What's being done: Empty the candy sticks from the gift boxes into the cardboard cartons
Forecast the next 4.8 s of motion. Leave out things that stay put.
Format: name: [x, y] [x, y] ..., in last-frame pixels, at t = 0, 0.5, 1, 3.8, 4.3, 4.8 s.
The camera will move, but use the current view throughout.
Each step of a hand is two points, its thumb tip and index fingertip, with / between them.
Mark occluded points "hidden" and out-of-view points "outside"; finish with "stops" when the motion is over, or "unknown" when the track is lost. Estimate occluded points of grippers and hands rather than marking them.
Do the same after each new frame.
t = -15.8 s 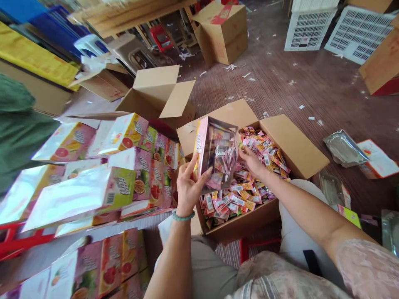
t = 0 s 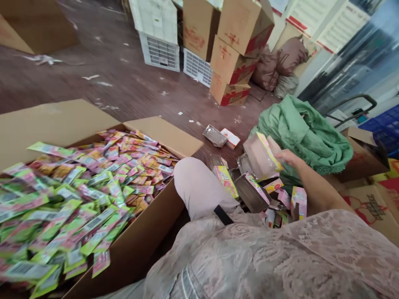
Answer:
green and pink gift box with clear tray: [262, 156] [265, 170] hidden hidden hidden hidden
green and pink gift box with clear tray: hidden hidden [39, 199] [34, 145] [17, 141] outside
right hand: [270, 157]/[277, 155] [276, 156]/[278, 156] [57, 148]/[75, 160] unknown

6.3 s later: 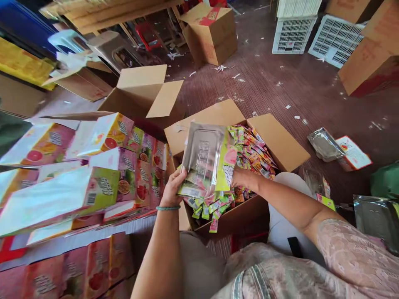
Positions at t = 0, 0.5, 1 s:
green and pink gift box with clear tray: [207, 160] [212, 159] [215, 160]
left hand: [189, 171]/[191, 170] [192, 171]/[201, 161] [196, 168]/[201, 158]

